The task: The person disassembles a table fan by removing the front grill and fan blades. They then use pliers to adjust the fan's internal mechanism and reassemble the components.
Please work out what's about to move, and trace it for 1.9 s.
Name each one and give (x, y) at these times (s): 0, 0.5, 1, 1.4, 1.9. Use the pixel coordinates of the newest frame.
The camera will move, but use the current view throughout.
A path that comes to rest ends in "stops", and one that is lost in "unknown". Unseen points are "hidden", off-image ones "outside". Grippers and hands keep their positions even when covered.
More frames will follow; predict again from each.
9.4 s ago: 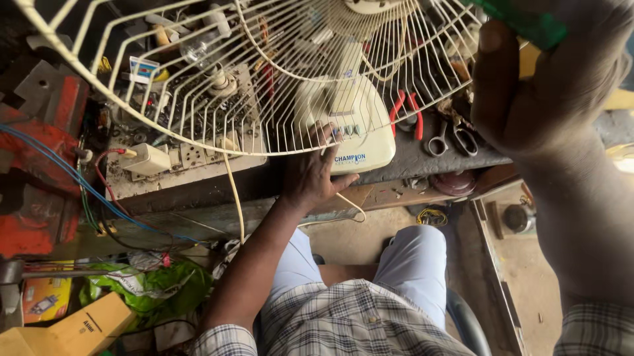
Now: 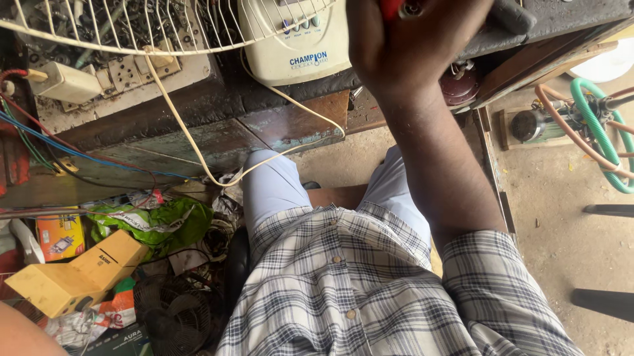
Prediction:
red-handled pliers: hidden hidden outside outside (411, 31)

